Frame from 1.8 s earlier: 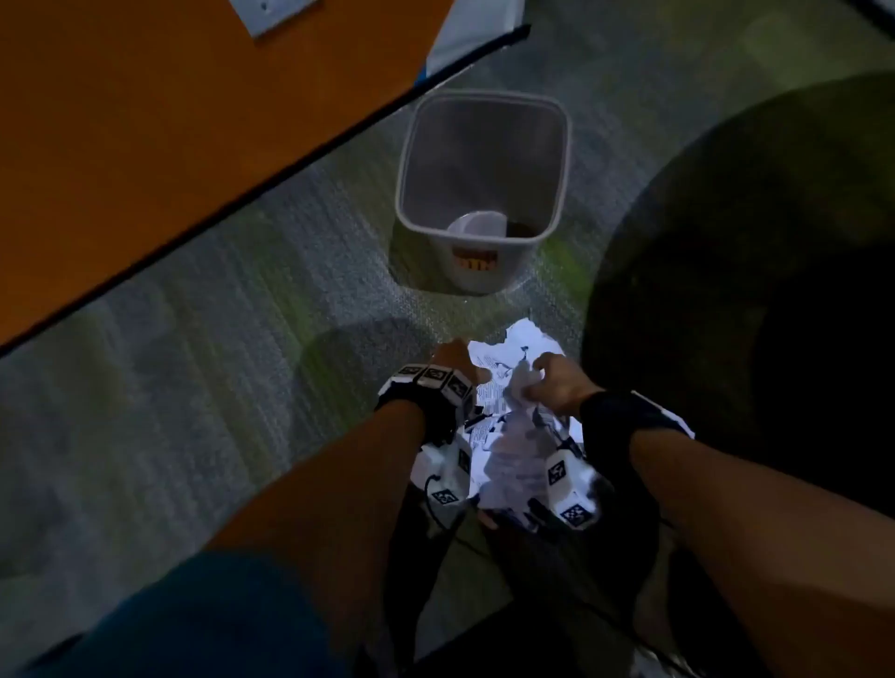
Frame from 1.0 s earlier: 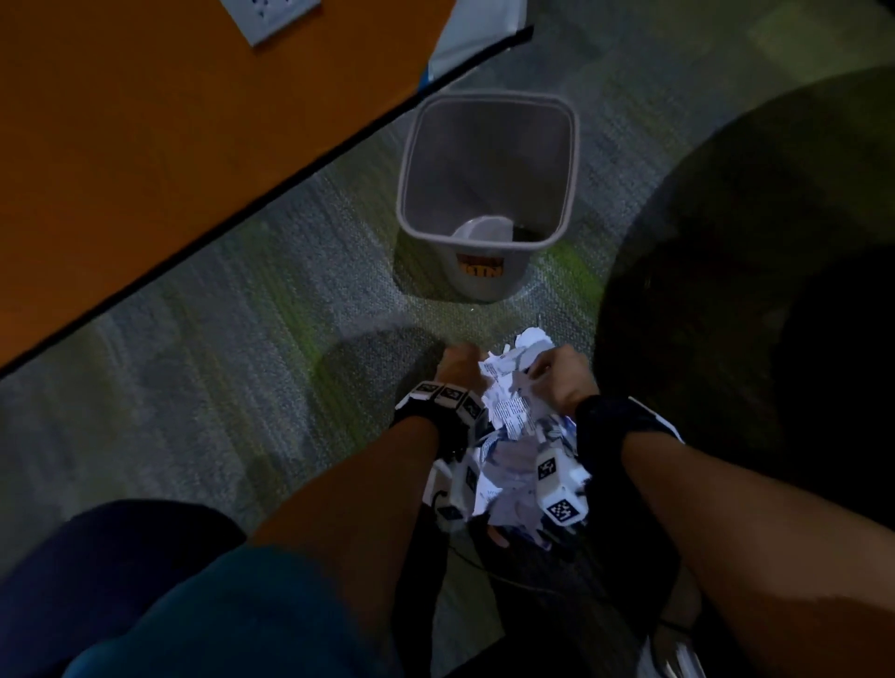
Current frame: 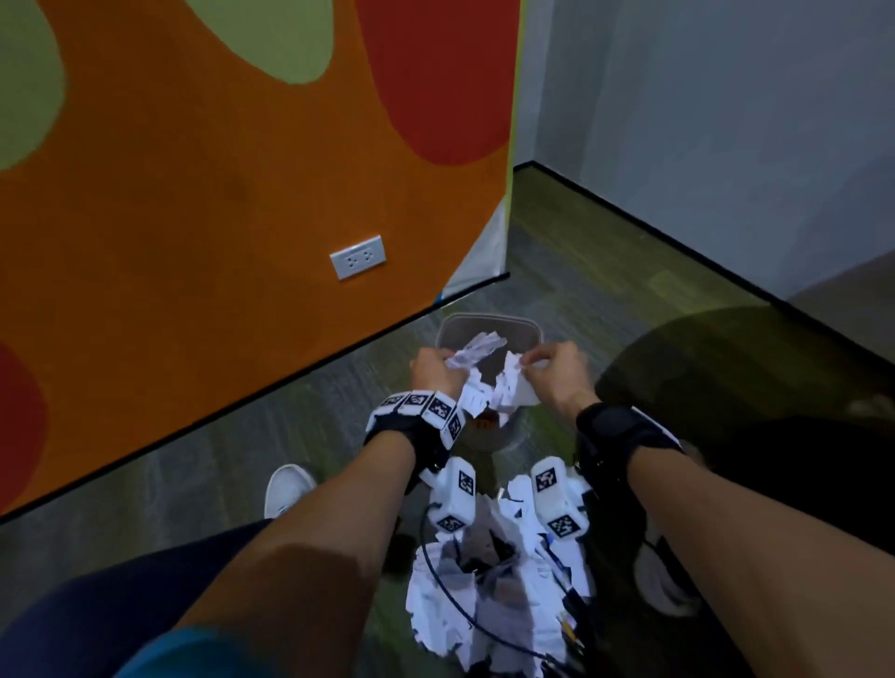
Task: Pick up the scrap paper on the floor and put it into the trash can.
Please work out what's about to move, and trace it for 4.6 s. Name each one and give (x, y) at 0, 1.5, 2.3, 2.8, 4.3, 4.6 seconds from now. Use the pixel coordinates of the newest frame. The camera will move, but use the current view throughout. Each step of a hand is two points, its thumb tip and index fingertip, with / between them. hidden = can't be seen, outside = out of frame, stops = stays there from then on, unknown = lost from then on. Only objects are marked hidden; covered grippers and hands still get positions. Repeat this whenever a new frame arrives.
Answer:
bunch of white paper scraps: hidden (500, 597) (487, 605) (484, 613) (491, 392) (491, 392)
left hand: (462, 374)/(458, 366) (488, 551)/(487, 513) (467, 607)/(417, 568) (449, 600)/(426, 575) (472, 386)/(481, 383) (461, 506)/(465, 504)
right hand: (537, 366)/(523, 365) (525, 536)/(529, 521) (498, 615)/(524, 564) (530, 590)/(517, 568) (547, 377)/(536, 372) (525, 528)/(523, 535)

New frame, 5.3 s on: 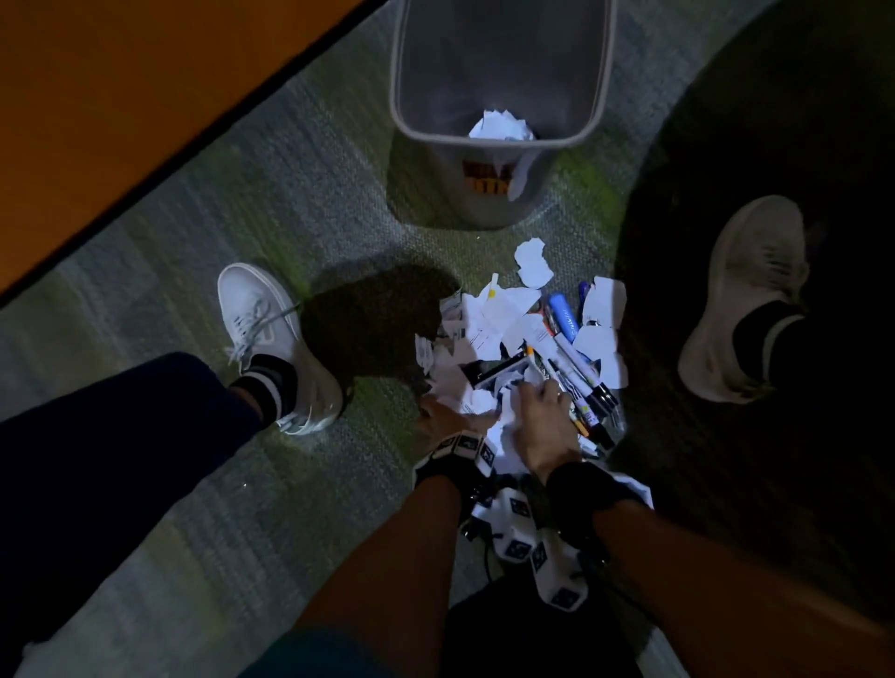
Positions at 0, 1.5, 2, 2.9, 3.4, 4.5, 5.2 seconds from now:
bunch of white paper scraps: (492, 419) (511, 43) (491, 126) (491, 126) (491, 126) (491, 126) hidden
bunch of white paper scraps: (489, 319) (489, 319) (489, 319) (479, 317) (473, 315) (480, 257) (517, 119)
left hand: (495, 419)/(427, 407) (489, 23)/(461, 13) (448, 151)/(467, 145) (474, 351)/(456, 324) (456, 324)/(446, 332) (453, 260)/(435, 244) outside
right hand: (518, 427)/(522, 392) outside (586, 101)/(566, 98) (492, 344)/(497, 318) (505, 305)/(493, 292) (520, 261)/(538, 258) (565, 23)/(590, 41)

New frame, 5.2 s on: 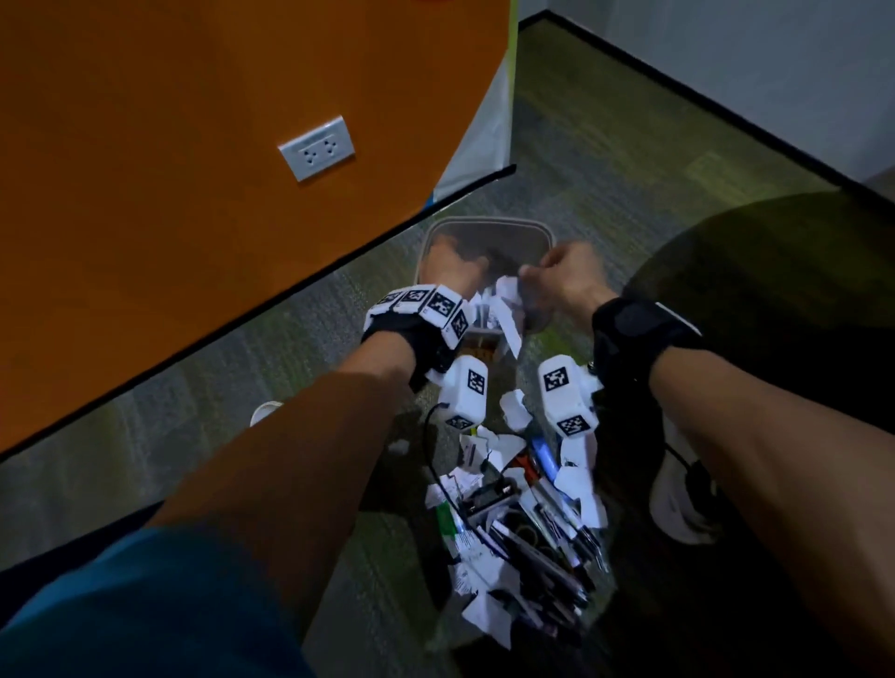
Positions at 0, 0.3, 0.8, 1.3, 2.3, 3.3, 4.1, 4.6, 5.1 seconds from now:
bunch of white paper scraps: (499, 308) (480, 311) (480, 311) (480, 311) (480, 311) (480, 311) hidden hidden hidden
small torn white paper scraps: (516, 410) (516, 410) (514, 407) (509, 407) (494, 444) (493, 442) (480, 310) stops
left hand: (482, 258)/(458, 245) (447, 332)/(451, 332) (487, 443)/(459, 425) (482, 452)/(487, 439) (467, 480)/(466, 472) (454, 489)/(453, 479) (451, 294)/(429, 293) (468, 278)/(451, 263) (456, 424)/(462, 431)
right hand: (522, 270)/(538, 279) (520, 347)/(524, 360) (518, 421)/(529, 414) (518, 413)/(515, 414) (501, 449)/(503, 440) (497, 437)/(491, 434) (495, 323)/(505, 322) (529, 303)/(532, 294) (512, 438)/(511, 450)

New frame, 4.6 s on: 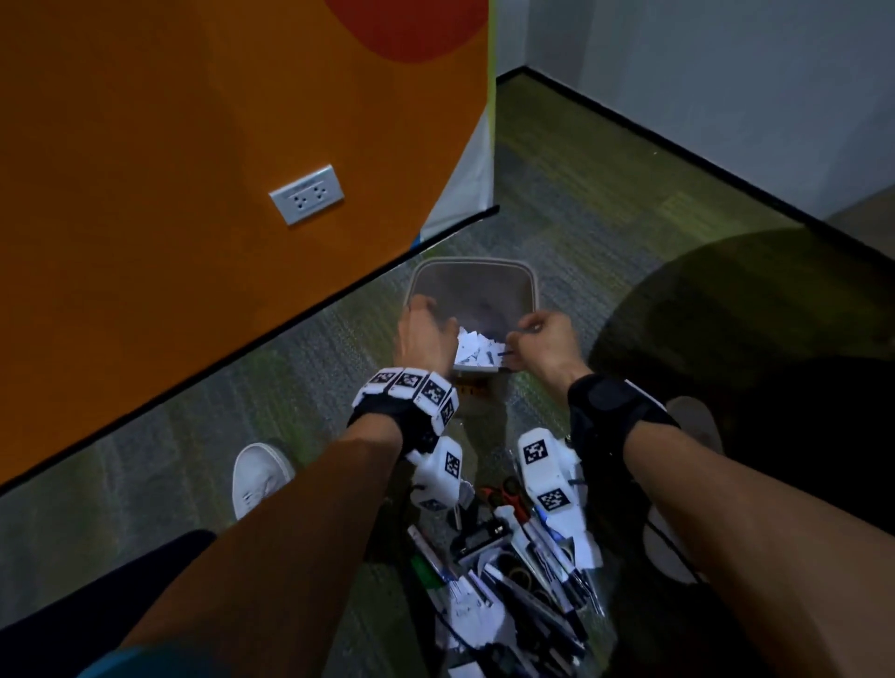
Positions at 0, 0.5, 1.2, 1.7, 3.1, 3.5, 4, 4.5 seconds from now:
crumpled printed paper scraps: (473, 615) (473, 615) (462, 607) (469, 611) (459, 561) (474, 492) (468, 459) (462, 420)
flat white paper pieces: (568, 489) (568, 489) (568, 489) (568, 489) (573, 493) (568, 482) (553, 479) (536, 399)
left hand: (453, 318)/(436, 303) (444, 463)/(450, 471) (474, 602)/(409, 585) (453, 614)/(443, 617) (452, 563)/(444, 563) (472, 486)/(465, 476) (463, 490)/(466, 485) (464, 430)/(455, 434)
right hand: (513, 341)/(516, 332) (501, 477)/(500, 489) (480, 616)/(484, 590) (481, 618)/(488, 614) (584, 506)/(590, 529) (554, 480)/(567, 491) (556, 480)/(563, 475) (546, 402)/(561, 399)

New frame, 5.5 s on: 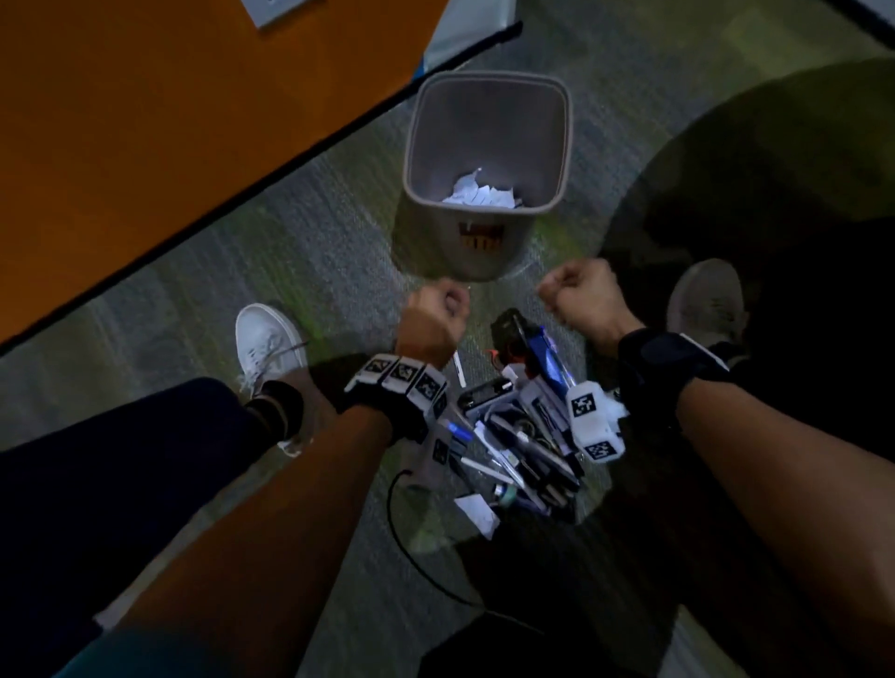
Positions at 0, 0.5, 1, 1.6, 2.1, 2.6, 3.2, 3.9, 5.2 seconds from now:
white paper scrap: (478, 514) (482, 516) (475, 475) (501, 391) (501, 388) (499, 388) hidden hidden hidden
small white paper scrap: (515, 373) (515, 373) (516, 379) (544, 360) (563, 343) (539, 376) (539, 393) (510, 403) (498, 196)
left hand: (458, 306)/(467, 307) (472, 516)/(473, 483) (483, 472)/(472, 475) (501, 406)/(513, 383) (489, 393)/(497, 388) (489, 404)/(500, 382) (490, 386)/(490, 388) (495, 407)/(498, 381) (486, 161)/(462, 143)
right hand: (546, 286)/(546, 293) (541, 431)/(541, 438) (534, 396)/(534, 393) (550, 382)/(554, 382) (576, 375)/(583, 366) (549, 385)/(556, 378) (551, 391)/(558, 387) (526, 408)/(528, 403) (544, 168)/(553, 172)

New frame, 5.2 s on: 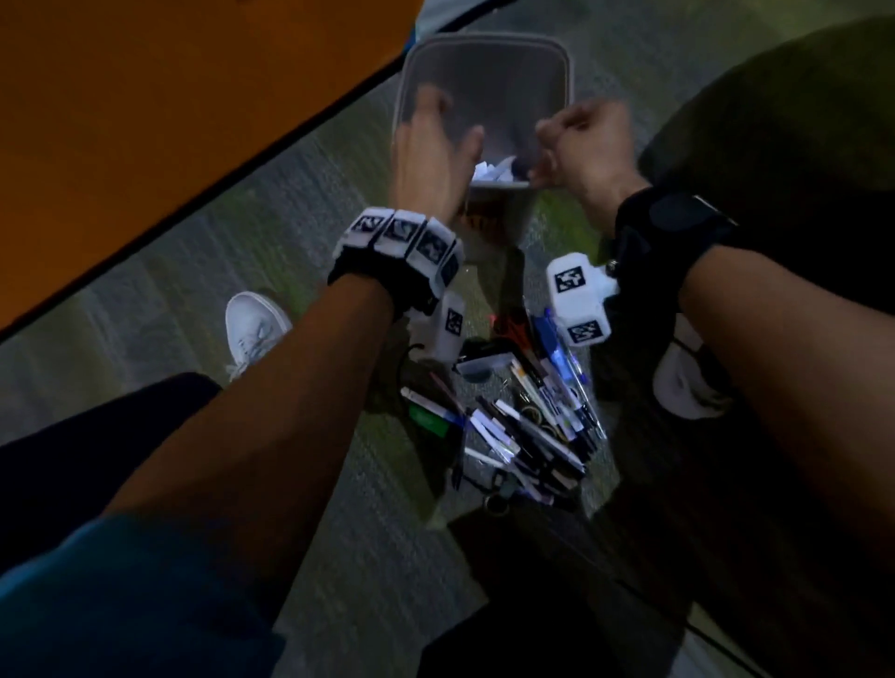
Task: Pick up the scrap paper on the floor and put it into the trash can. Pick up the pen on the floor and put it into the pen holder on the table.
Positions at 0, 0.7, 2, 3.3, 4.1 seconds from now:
white pen with dark band: hidden (543, 440) (498, 395) (523, 326) (485, 307)
white pen: hidden hidden hidden (556, 337) (538, 329)
left hand: (478, 130)/(452, 110) (508, 421)/(504, 416) (509, 448)/(509, 444) (495, 362)/(500, 347) (477, 343)/(470, 332)
right hand: (542, 137)/(552, 140) (592, 408)/(595, 410) (532, 422)/(534, 416) (568, 359)/(575, 365) (537, 370)/(551, 371)

